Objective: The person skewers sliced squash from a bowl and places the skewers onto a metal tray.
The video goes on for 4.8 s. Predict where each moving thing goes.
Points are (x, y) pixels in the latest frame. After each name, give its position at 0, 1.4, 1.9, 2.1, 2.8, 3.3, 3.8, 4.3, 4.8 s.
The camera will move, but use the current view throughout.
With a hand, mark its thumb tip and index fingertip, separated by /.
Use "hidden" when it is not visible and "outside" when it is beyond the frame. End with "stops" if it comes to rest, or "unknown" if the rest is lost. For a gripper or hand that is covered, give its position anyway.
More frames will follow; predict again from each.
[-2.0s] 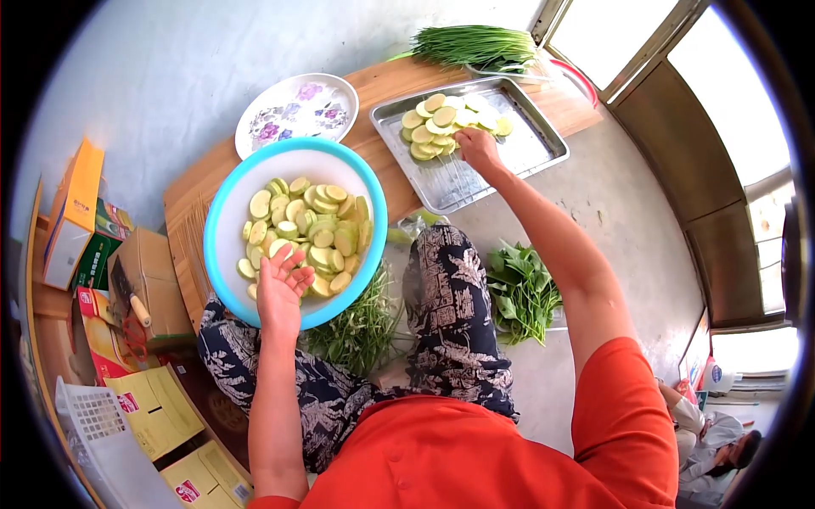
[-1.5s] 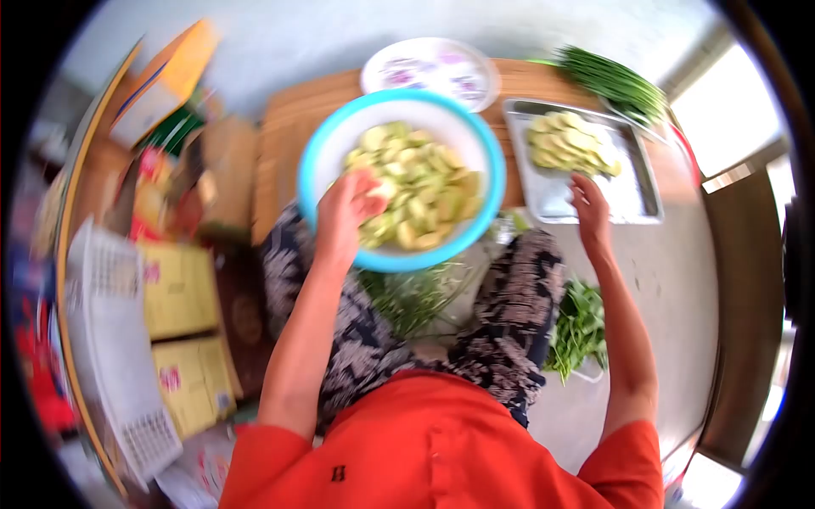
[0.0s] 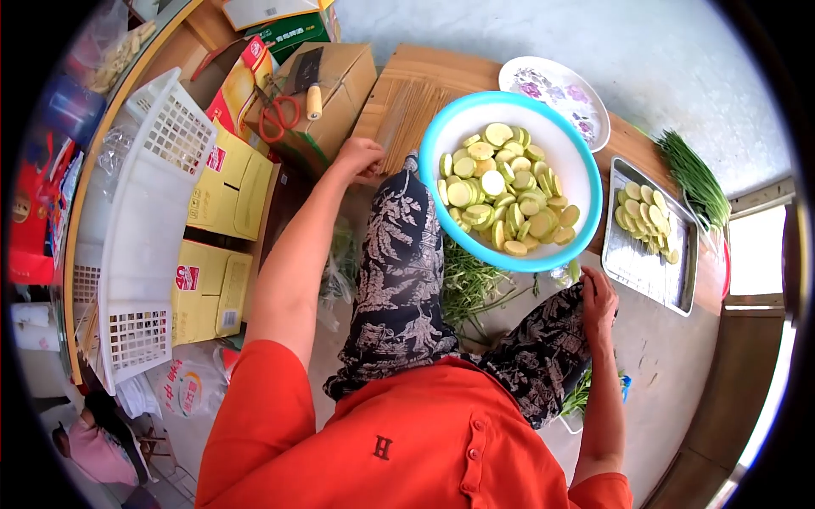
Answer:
thin bamboo skewer: hidden (623, 252) (621, 260) (613, 262) (559, 258) (554, 277) (524, 281) (520, 277) (517, 275)
round squash slice: hidden hidden hidden hidden (523, 163) (500, 156) (491, 165) stops
left hand: (382, 156)/(382, 157) (522, 137)/(537, 137) (503, 152)/(507, 146) (503, 164)/(511, 154) (523, 159)/(523, 161) (486, 146)/(512, 142) (472, 141)/(516, 160) stops
right hand: (589, 279)/(587, 271) (609, 258)/(593, 251) (610, 265)/(593, 258) (604, 263)/(587, 258) (561, 252)/(545, 252) (557, 272)/(541, 261) (526, 286)/(504, 278) stops

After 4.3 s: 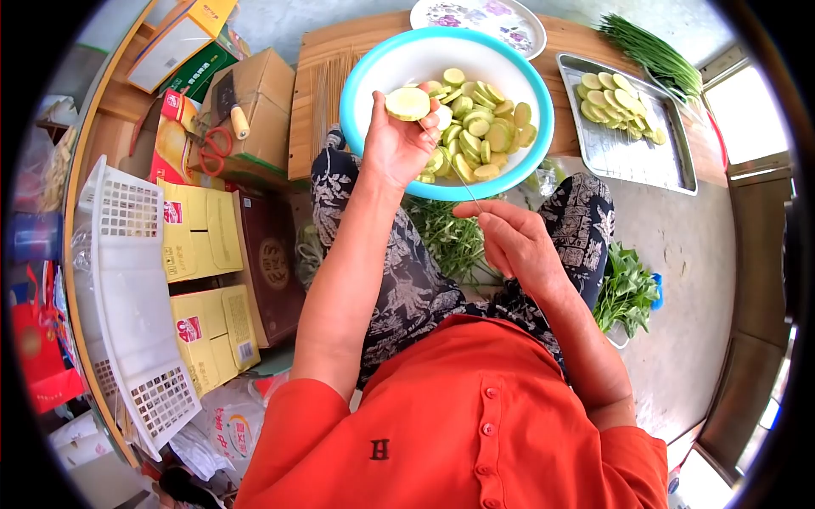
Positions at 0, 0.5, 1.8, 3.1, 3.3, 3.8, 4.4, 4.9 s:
thin bamboo skewer: (478, 205) (474, 203) (466, 191) (564, 159) (573, 166) (567, 159) (561, 164) (539, 171)
round squash slice: (407, 104) (407, 104) (426, 114) (568, 122) (578, 132) (569, 130) (560, 132) (532, 139)
round squash slice: hidden hidden hidden hidden hidden hidden (431, 101) (376, 80)
left hand: (374, 91)/(428, 87) (374, 90)/(427, 86) (396, 95)/(447, 96) (316, 42)/(306, 33) (360, 55)/(357, 49) (434, 128)/(443, 102) (446, 110)/(433, 90) (347, 77)/(387, 69)
right hand: (484, 216)/(458, 217) (484, 214)/(459, 215) (469, 196)/(445, 201) (563, 168)/(544, 159) (571, 170)/(556, 161) (567, 172)/(551, 163) (560, 177)/(544, 167) (545, 185)/(526, 180)

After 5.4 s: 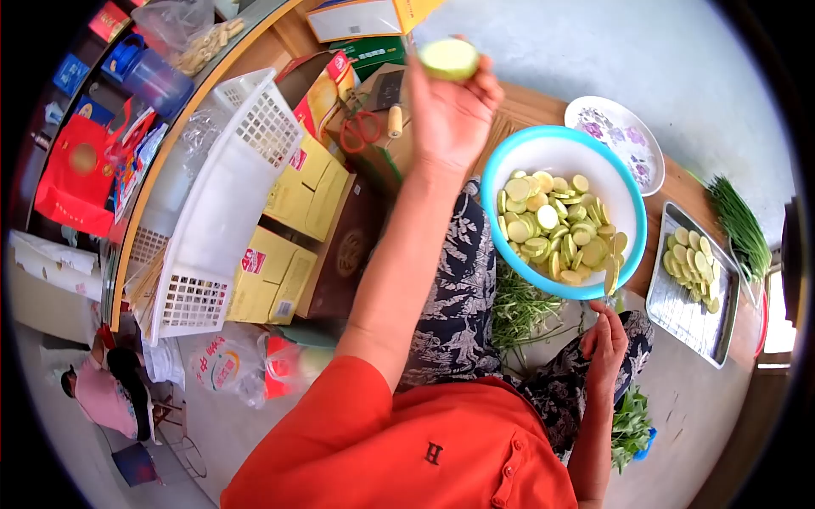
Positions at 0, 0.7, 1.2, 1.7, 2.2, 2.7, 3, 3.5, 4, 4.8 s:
thin bamboo skewer: (607, 303) (605, 300) (573, 278) (573, 275) (571, 275) (571, 275) (572, 273) (574, 264) (572, 252) (555, 253)
round squash slice: (611, 274) (611, 268) (576, 245) (573, 241) (571, 241) (571, 242) (573, 243) (576, 235) (575, 221) (556, 222)
round squash slice: (448, 59) (531, 151) (550, 169) (557, 175) (555, 175) (556, 175) (559, 176) (568, 185) (569, 184) (555, 183)
left hand: (405, 56)/(458, 41) (508, 142)/(549, 153) (527, 152)/(566, 172) (537, 157)/(575, 179) (535, 156)/(574, 178) (537, 155)/(573, 177) (544, 155)/(575, 175) (555, 163)/(584, 183) (557, 163)/(589, 181) (540, 167)/(573, 177)
right hand: (605, 315)/(594, 304) (604, 315)/(589, 302) (570, 295)/(558, 285) (570, 291)/(559, 284) (569, 291)/(557, 284) (569, 289)/(558, 280) (571, 293)/(565, 285) (572, 285)/(563, 278) (570, 268)/(558, 260) (554, 266)/(543, 260)

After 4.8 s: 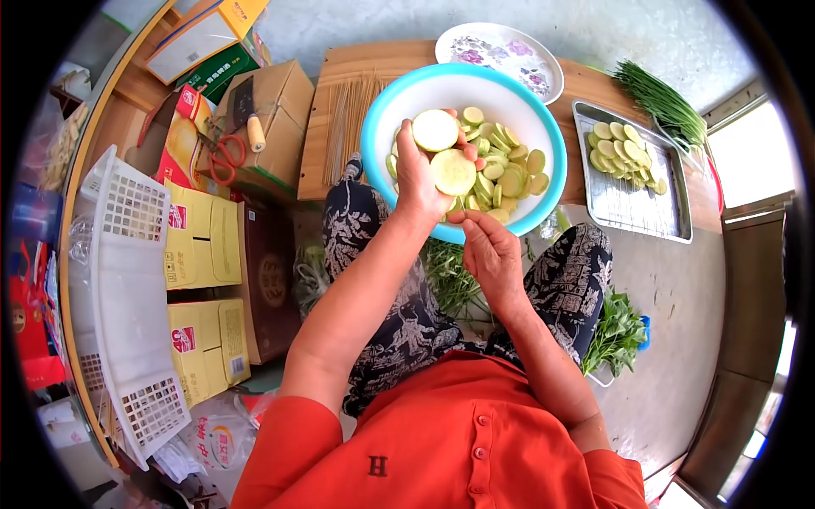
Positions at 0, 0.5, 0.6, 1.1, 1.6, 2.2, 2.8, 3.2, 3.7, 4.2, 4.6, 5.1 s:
thin bamboo skewer: (463, 206) (464, 206) (463, 207) (590, 186) (654, 172) hidden hidden hidden hidden hidden hidden hidden
round squash slice: (452, 173) (455, 178) (447, 172) (584, 150) (647, 159) hidden hidden hidden hidden hidden hidden hidden
round squash slice: (436, 130) (437, 134) (428, 131) (575, 118) (636, 148) hidden hidden hidden hidden hidden hidden hidden
left hand: (411, 119)/(454, 115) (409, 122)/(455, 118) (408, 121)/(449, 115) (433, 123)/(457, 125) (444, 128)/(465, 135) (399, 109)/(427, 111) (308, 121)/(339, 114) (263, 142)/(291, 134) (326, 189)/(326, 194) (337, 188)/(333, 193) stops
right hand: (468, 221)/(453, 219) (465, 217)/(452, 220) (466, 230)/(457, 227) (597, 206)/(594, 202) (659, 182)/(657, 186) (594, 218)/(594, 214) (556, 320)/(564, 310) (563, 310)/(574, 298) (562, 306)/(575, 289) stops

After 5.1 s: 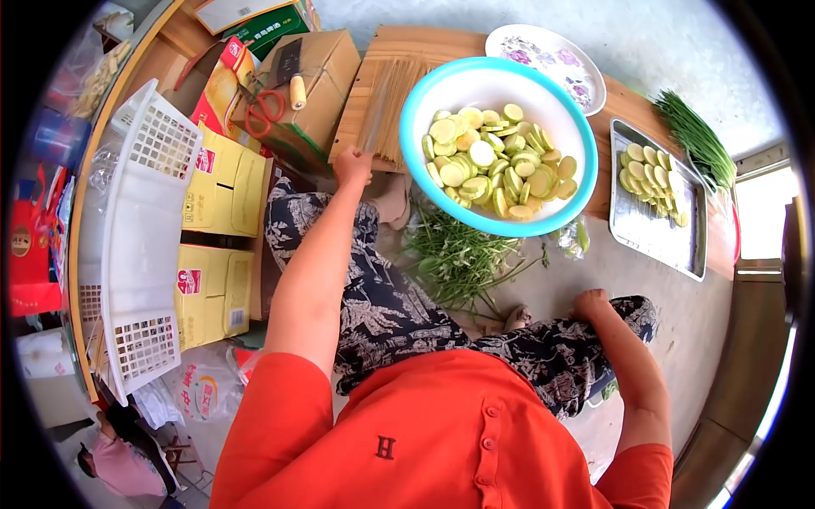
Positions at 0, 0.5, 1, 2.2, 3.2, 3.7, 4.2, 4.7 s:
thin bamboo skewer: (371, 117) (477, 256) (623, 267) (538, 270) (526, 259) stops
left hand: (368, 155)/(367, 159) (416, 223)/(417, 224) (542, 206)/(535, 200) (479, 117)/(500, 113) stops
right hand: (570, 313)/(581, 306) (535, 279)/(532, 275) (622, 268)/(609, 262) (539, 287)/(523, 270) (528, 277)/(509, 261) stops

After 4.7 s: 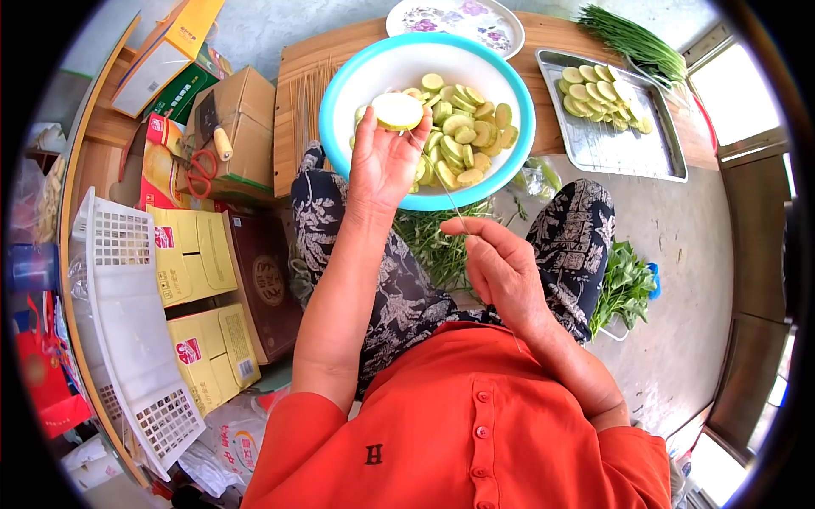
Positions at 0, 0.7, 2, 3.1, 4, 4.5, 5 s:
thin bamboo skewer: (462, 223) (458, 194) (442, 203) (466, 172) (577, 217) (566, 218) (552, 223)
round squash slice: (397, 111) (426, 120) (399, 118) (455, 137) (577, 187) (564, 187) (551, 193)
left hand: (368, 106)/(400, 94) (390, 112)/(429, 100) (356, 109)/(407, 95) (411, 125)/(465, 106) (501, 141)/(496, 116) (483, 146)/(488, 121) (466, 128)/(453, 100)
right hand: (472, 240)/(448, 231) (464, 204)/(439, 198) (448, 209)/(425, 210) (472, 183)/(453, 179) (580, 225)/(564, 220) (570, 227)/(551, 223) (558, 231)/(542, 227)

